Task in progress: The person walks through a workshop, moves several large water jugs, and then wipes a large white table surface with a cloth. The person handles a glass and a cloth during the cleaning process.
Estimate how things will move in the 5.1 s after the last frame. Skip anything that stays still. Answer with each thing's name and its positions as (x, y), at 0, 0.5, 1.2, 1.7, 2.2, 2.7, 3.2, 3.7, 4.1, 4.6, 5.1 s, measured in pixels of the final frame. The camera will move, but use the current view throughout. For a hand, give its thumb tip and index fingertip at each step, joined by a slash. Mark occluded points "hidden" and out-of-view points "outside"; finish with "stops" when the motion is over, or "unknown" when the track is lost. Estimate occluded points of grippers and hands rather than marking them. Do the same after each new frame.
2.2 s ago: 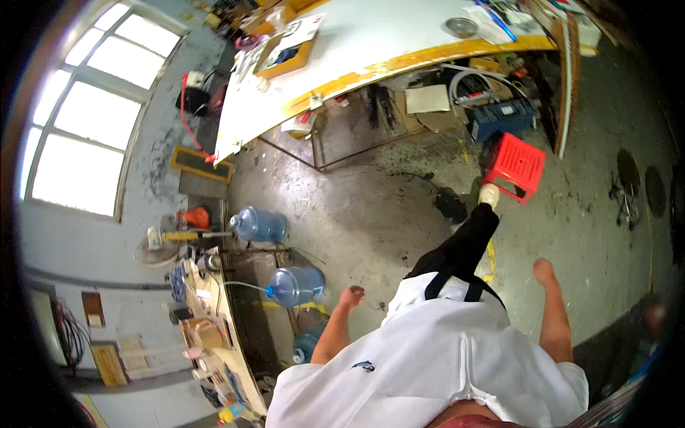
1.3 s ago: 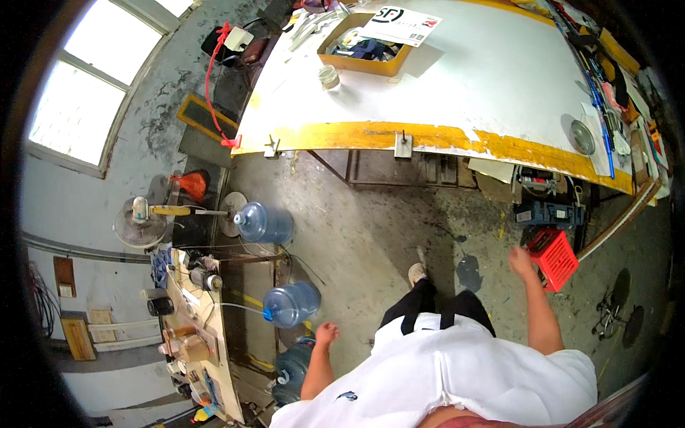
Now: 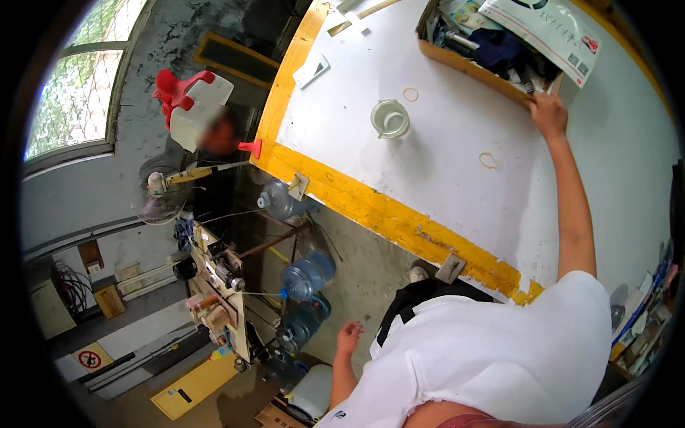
clear glass jar: (390, 119) (390, 119) (390, 119) (390, 119) (390, 119) (395, 120) (393, 125) (444, 149) (488, 175) (530, 223) (506, 191)
rubber band: (411, 94) (411, 94) (494, 161) (489, 156) hidden hidden hidden hidden hidden hidden hidden
left hand: (357, 327)/(358, 323) (346, 319)/(347, 316) (305, 265)/(307, 263) (313, 268)/(316, 264) (325, 278)/(327, 274) (322, 287)/(323, 283) (312, 283)/(314, 281) (308, 255)/(311, 253) (308, 252)/(311, 250) stops
right hand: (531, 102)/(538, 99) (436, 105)/(433, 99) (505, 178)/(508, 174) (501, 168)/(501, 165) (473, 46)/(487, 27) (399, 146)/(412, 98) (396, 142)/(404, 106) (451, 164)/(462, 130) (489, 187)/(510, 157) (529, 233)/(555, 211) (509, 202)/(531, 173)

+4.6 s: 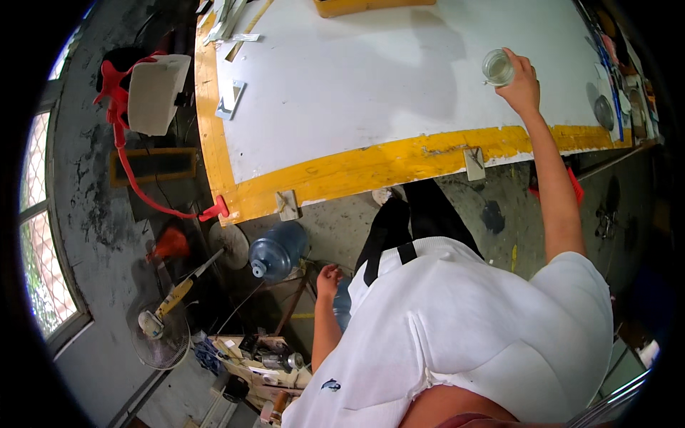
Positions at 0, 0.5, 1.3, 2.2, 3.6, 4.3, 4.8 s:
clear glass jar: (498, 67) (465, 55) (481, 69) (265, 377) hidden hidden hidden
left hand: (336, 270)/(336, 266) (334, 274)/(335, 270) (402, 285)/(400, 282) (471, 307)/(469, 303) (442, 304)/(446, 301) (578, 427)/outside (612, 326)/(618, 311)
right hand: (502, 83)/(505, 49) (471, 70)/(469, 34) (473, 83)/(480, 43) (277, 376)/(250, 375) (301, 372)/(293, 375) (465, 325)/(469, 319) (481, 335)/(483, 331)

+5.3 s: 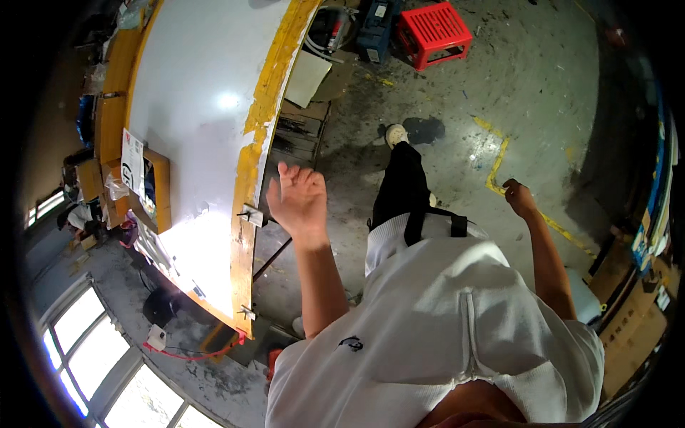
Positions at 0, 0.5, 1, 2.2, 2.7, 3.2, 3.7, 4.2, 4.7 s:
pale pinkish cloth: hidden hidden hidden outside outside outside outside (246, 93) (222, 143)
left hand: (274, 179)/(281, 168) (238, 173)/(239, 159) (308, 258)/(304, 242) (434, 228)/(438, 229) (341, 199)/(344, 196) (363, 206)/(373, 200) (391, 159)/(391, 160) (426, 177)/(428, 179) (421, 250)/(421, 249)
right hand: (508, 195)/(506, 187) (510, 124)/(505, 119) (447, 33)/(442, 34) (443, 28)/(437, 28) outside outside outside (256, 80)/(236, 82) (229, 156)/(209, 155)

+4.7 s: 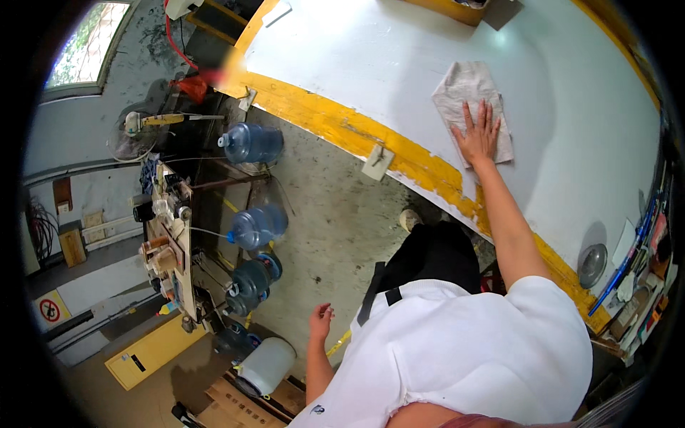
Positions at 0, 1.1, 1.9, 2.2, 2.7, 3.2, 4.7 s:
pale pinkish cloth: (471, 109) (350, 60) (313, 61) (384, 81) (327, 56) (278, 41) (466, 124)
left hand: (329, 309)/(329, 305) (299, 233)/(300, 231) (235, 221)/(238, 220) (234, 196)/(236, 194) (231, 217)/(231, 219) (231, 184)/(234, 182) (268, 201)/(272, 197)
right hand: (454, 127)/(465, 101) (340, 76)/(331, 60) (286, 66)/(285, 52) (357, 68)/(359, 48) (234, 70)/(233, 58) (290, 54)/(296, 41) (440, 98)/(460, 87)

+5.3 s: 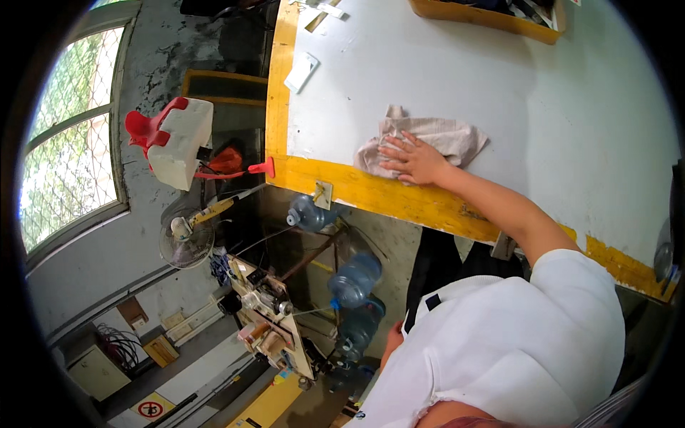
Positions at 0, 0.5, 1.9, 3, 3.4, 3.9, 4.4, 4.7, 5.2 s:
pale pinkish cloth: (420, 144) (374, 71) (544, 154) (360, 287) (348, 302) (353, 345) (366, 359) (364, 348) (349, 345)
left hand: (408, 326)/(403, 321) (352, 301)/(353, 297) (398, 279)/(399, 273) (321, 283)/(326, 278) (311, 300)/(314, 294) (338, 312)/(341, 294) (352, 338)/(352, 330) (316, 314)/(316, 313) (331, 353)/(328, 340)
right hand: (398, 176)/(383, 162) (344, 90)/(335, 74) (519, 153)/(521, 136) (383, 288)/(378, 260) (366, 296)/(367, 285) (330, 352)/(329, 323) (349, 383)/(347, 360) (391, 391)/(391, 366) (333, 355)/(338, 329)

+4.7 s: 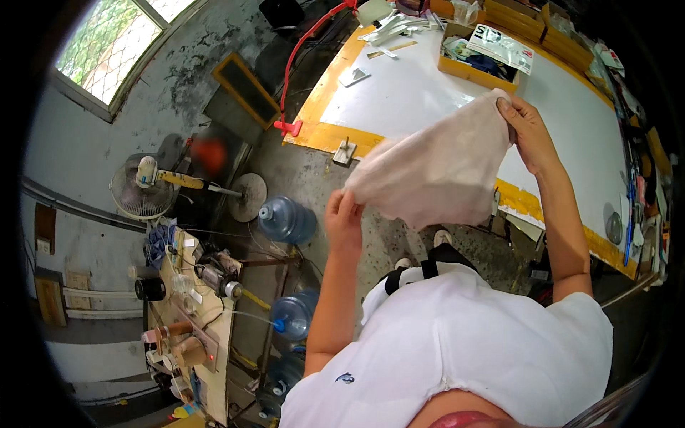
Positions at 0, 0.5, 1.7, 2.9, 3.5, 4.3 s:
pale pinkish cloth: (439, 166) (432, 149) (401, 177) (426, 184) (461, 169) (524, 127)
left hand: (351, 192)/(351, 193) (399, 182)/(391, 176) (323, 200)/(326, 194) (307, 223)/(305, 219) (353, 140)/(355, 134) (506, 132)/(513, 101)
right hand: (499, 101)/(487, 107) (438, 122)/(428, 126) (472, 116)/(457, 124) (564, 108)/(561, 101) (561, 125)/(557, 123) (535, 131)/(527, 126)

